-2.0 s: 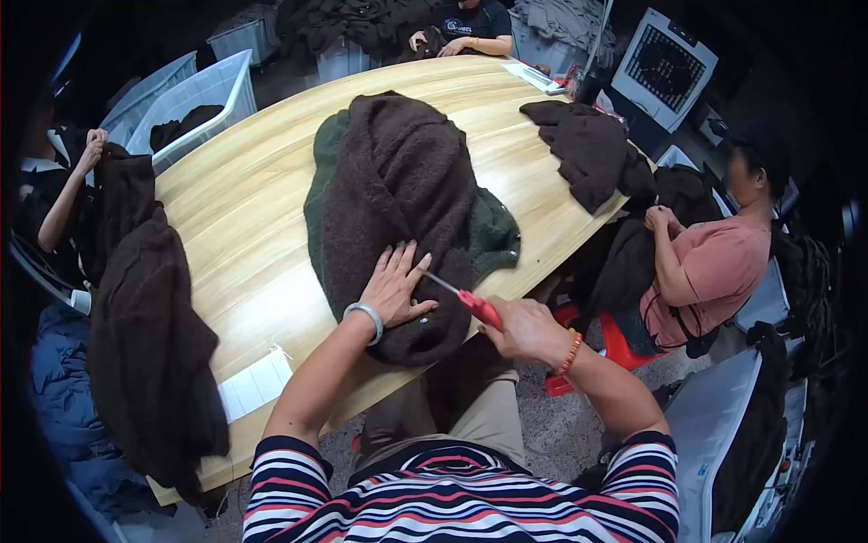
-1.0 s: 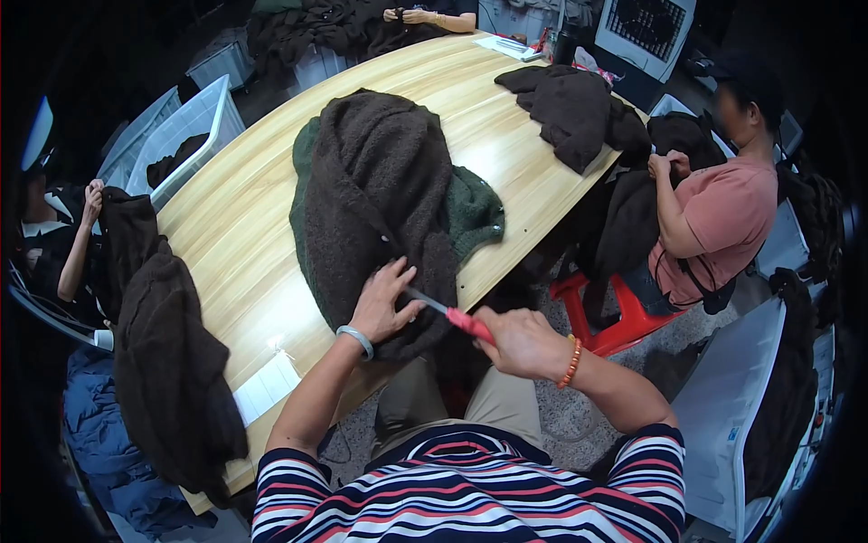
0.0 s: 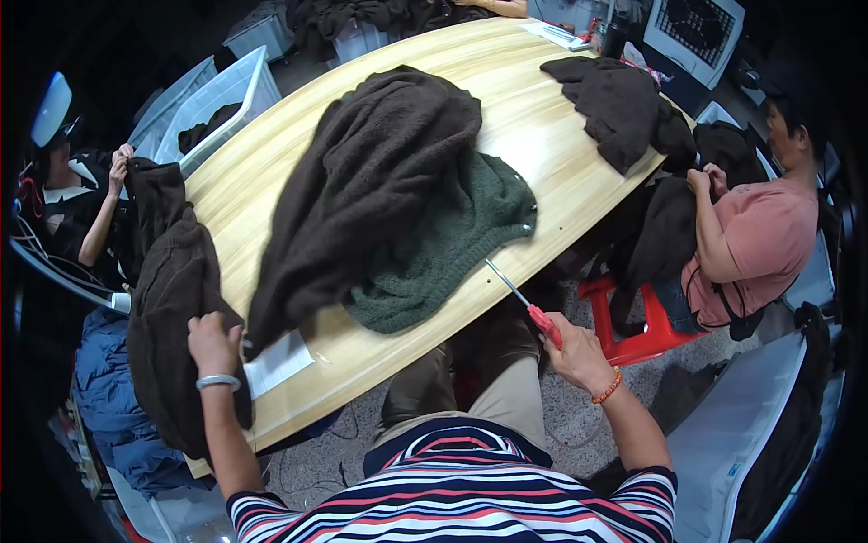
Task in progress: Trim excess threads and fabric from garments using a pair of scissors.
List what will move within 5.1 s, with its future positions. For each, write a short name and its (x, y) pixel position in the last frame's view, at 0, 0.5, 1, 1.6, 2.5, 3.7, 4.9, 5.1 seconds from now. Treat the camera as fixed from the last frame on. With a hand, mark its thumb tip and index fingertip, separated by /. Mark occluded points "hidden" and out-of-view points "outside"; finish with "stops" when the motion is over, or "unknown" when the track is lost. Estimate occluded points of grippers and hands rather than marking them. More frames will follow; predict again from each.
red-handled tool with long metal tip: (537, 315) (558, 324) (531, 302) (540, 299) (433, 352) (444, 316) (438, 303) (451, 293)
dark brown knit cardigan: (366, 183) (372, 184) (321, 209) (312, 205) (336, 203) (333, 198) (335, 190) (334, 187)
left hand: (236, 331)/(222, 326) (431, 203)/(438, 186) (280, 240)/(266, 232) (302, 178)/(311, 170) (366, 277)/(370, 272) (377, 261)/(378, 259) (378, 249)/(378, 246) (386, 228)/(366, 216)
right hand: (547, 337)/(546, 318) (563, 345)/(565, 323) (541, 326)/(539, 305) (549, 322)/(542, 299) (463, 371)/(459, 351) (468, 331)/(474, 320) (460, 321)/(460, 302) (469, 310)/(468, 297)

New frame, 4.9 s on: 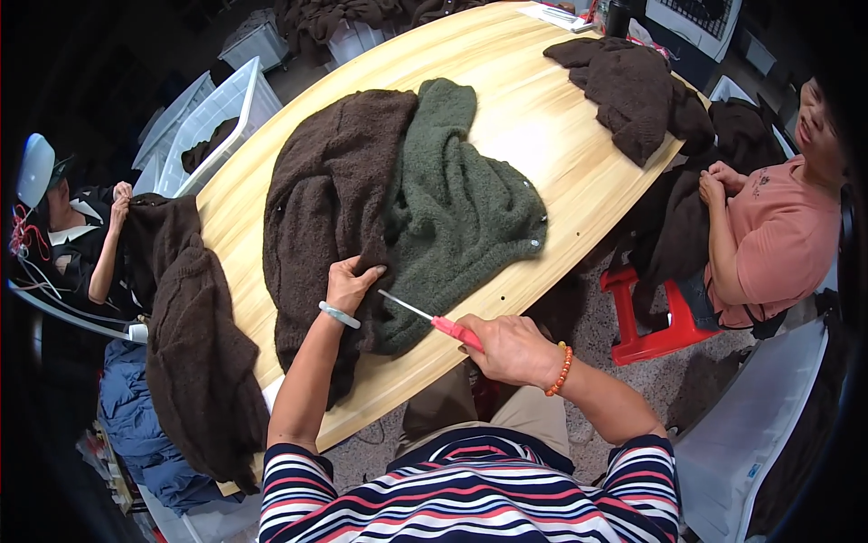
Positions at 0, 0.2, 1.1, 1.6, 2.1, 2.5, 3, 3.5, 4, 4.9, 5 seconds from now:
red-handled tool with long metal tip: (445, 326) (458, 315) (433, 317) (446, 311) (435, 330) (440, 318) (439, 326) (419, 341) (482, 297) (584, 218) (564, 242)
dark brown knit cardigan: (332, 210) (330, 208) (324, 213) (328, 216) (327, 225) (329, 219) (322, 223) (300, 236) (358, 230) (607, 94) (607, 94)
green knit cardigan: (454, 210) (454, 210) (454, 210) (454, 210) (454, 210) (454, 210) (454, 210) (454, 210) (454, 210) (454, 210) (365, 216)
left hand: (382, 268)/(383, 264) (389, 245)/(367, 234) (357, 247)/(358, 241) (359, 263)/(364, 255) (354, 281)/(355, 263) (370, 248)/(367, 237) (349, 278)/(344, 274) (244, 283)/(241, 275) (306, 310)/(295, 304) (353, 295)/(351, 267) (418, 303)/(422, 268)
right hand: (469, 344)/(468, 323) (477, 333)/(476, 318) (458, 338)/(461, 323) (468, 334)/(469, 317) (456, 351)/(453, 329) (459, 337)/(459, 318) (457, 348)/(458, 327) (451, 351)/(449, 337) (383, 185)/(357, 139) (594, 241)/(587, 210) (577, 264)/(567, 233)

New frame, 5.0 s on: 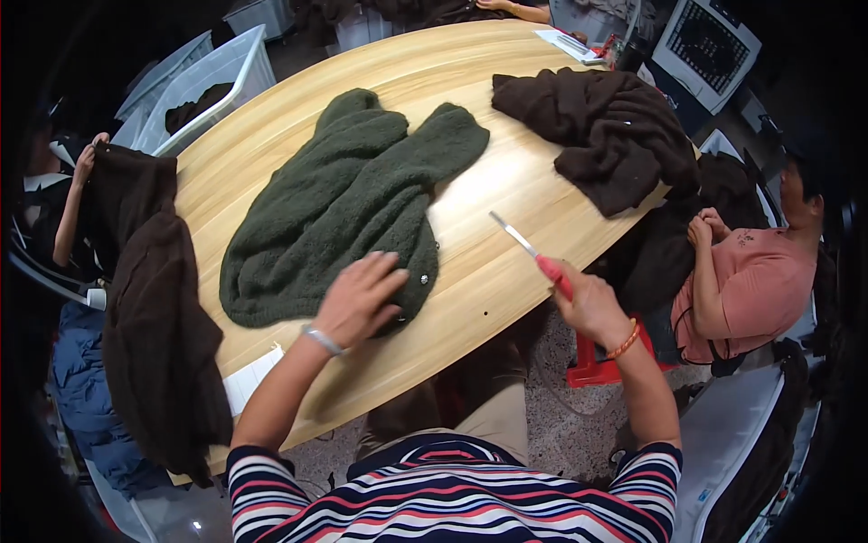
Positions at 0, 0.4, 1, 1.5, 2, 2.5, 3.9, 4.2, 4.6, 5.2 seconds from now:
red-handled tool with long metal tip: (545, 266) (505, 325) (528, 302) (484, 318) (530, 304) (485, 271) (453, 293) (465, 306) (473, 306) (466, 363)
green knit cardigan: (346, 210) (347, 204) (337, 214) (339, 210) (324, 233) (352, 226) (390, 228) (382, 226) (370, 234) (376, 236)
left hand: (392, 307)/(401, 273) (439, 275)/(440, 244) (432, 242)/(423, 228) (424, 253)/(428, 247) (370, 292)/(367, 280) (392, 355)/(390, 348) (366, 235)/(347, 212) (412, 279)/(412, 261) (371, 275)/(338, 247) (372, 294)/(377, 292)
right hand: (556, 288)/(550, 258) (523, 347)/(518, 324) (534, 323)/(526, 296) (501, 343)/(501, 322) (532, 328)/(526, 303) (494, 300)/(482, 271) (468, 318)/(459, 293) (484, 330)/(483, 313) (487, 330)/(484, 308) (491, 382)/(486, 364)

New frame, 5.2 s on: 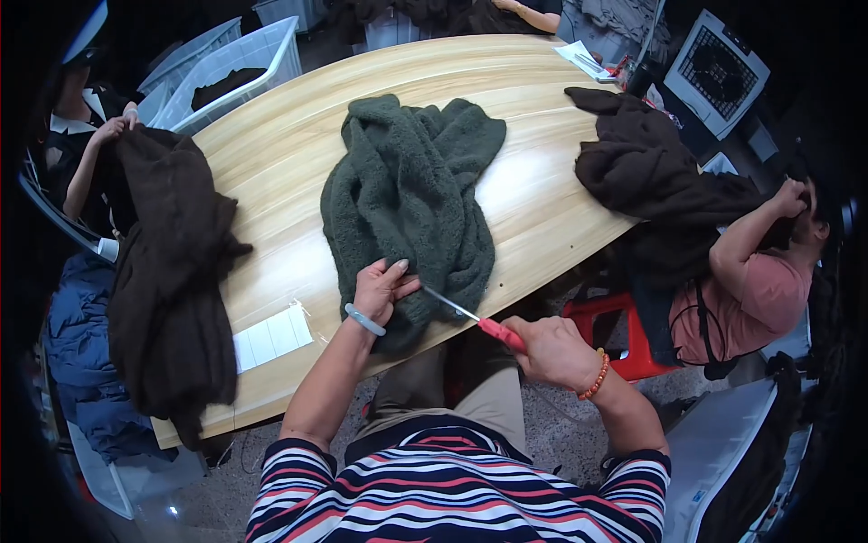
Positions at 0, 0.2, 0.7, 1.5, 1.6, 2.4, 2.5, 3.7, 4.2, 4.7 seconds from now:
red-handled tool with long metal tip: (491, 327) (480, 334) (486, 315) (490, 313) (494, 311) (476, 289) (515, 287) (650, 342) (628, 335) (574, 297)
green knit cardigan: (410, 210) (410, 212) (407, 210) (386, 225) (386, 225) (443, 254) (434, 253) (551, 203) (641, 144) (641, 144)
dark brown knit cardigan: hidden hidden (446, 114) (446, 114) (446, 114) (446, 114) (446, 114) (446, 114) (446, 114) (414, 184)
left hand: (403, 260)/(408, 260) (402, 265)/(408, 264) (398, 265)/(403, 265) (386, 258)/(354, 237) (386, 256)/(344, 229) (444, 281)/(421, 232) (432, 277)/(392, 225) (632, 143)/(629, 145) (555, 166)/(547, 125) (384, 324)/(378, 299)
right hand: (513, 346)/(509, 330) (505, 349)/(504, 334) (502, 334)/(499, 317) (500, 335)/(502, 319) (502, 334)/(503, 317) (506, 307)/(494, 298) (536, 309)/(518, 285) (645, 361)/(649, 334) (623, 348)/(622, 330) (578, 317)/(572, 291)

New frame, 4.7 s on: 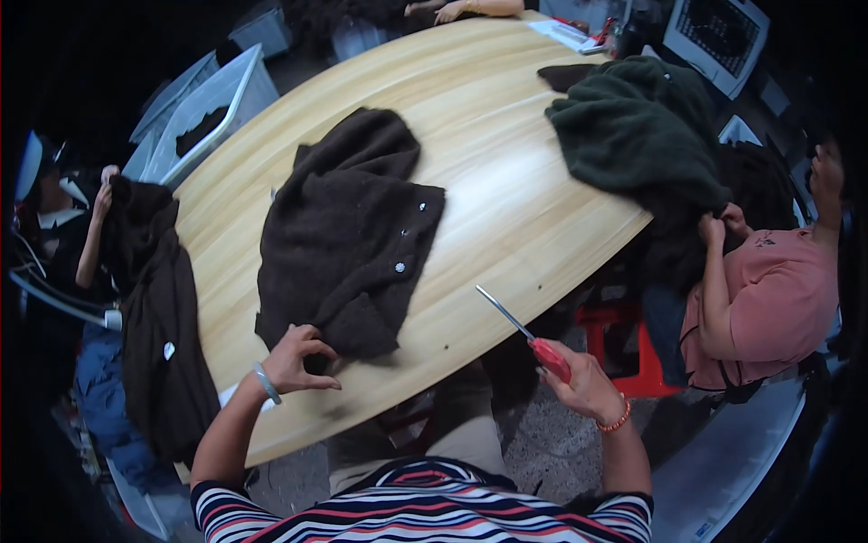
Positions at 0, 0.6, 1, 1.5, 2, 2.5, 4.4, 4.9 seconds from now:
red-handled tool with long metal tip: (541, 349) (483, 357) (482, 293) (482, 345) (488, 330) (497, 315) (458, 350) (473, 340)
dark brown knit cardigan: (346, 238) (339, 253) (330, 253) (332, 260) (339, 256) (345, 247) (322, 267) (321, 263)
left hand: (335, 385)/(329, 360) (425, 303)/(427, 264) (436, 316)/(438, 276) (436, 327)/(440, 285) (433, 273)/(430, 266) (441, 247)/(433, 234) (389, 292)/(395, 274) (335, 315)/(331, 289)
right hand: (545, 373)/(540, 341) (496, 379)/(496, 352) (500, 318)/(508, 305) (497, 373)/(500, 350) (503, 356)/(507, 336) (511, 340)/(513, 320) (479, 372)/(488, 363) (478, 366)/(486, 346)

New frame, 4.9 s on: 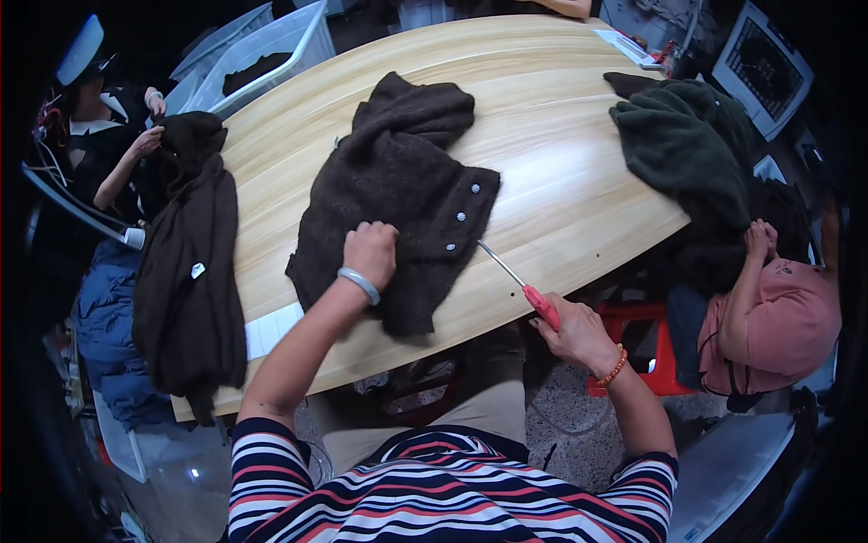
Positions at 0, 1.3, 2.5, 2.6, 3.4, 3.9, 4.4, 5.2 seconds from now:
red-handled tool with long metal tip: (534, 297) (556, 132) (419, 119) (444, 65) (423, 252) (567, 258) (540, 275) (501, 266)
dark brown knit cardigan: (393, 204) (344, 94) (270, 235) (273, 224) (378, 223) (376, 240) (385, 232) (380, 233)
right hand: (537, 322)/(544, 305) (549, 154)/(554, 140) (427, 164)/(416, 136) (443, 114)/(433, 91) (442, 279)/(434, 252) (559, 295)/(551, 273) (540, 298)/(542, 270) (504, 286)/(521, 273)

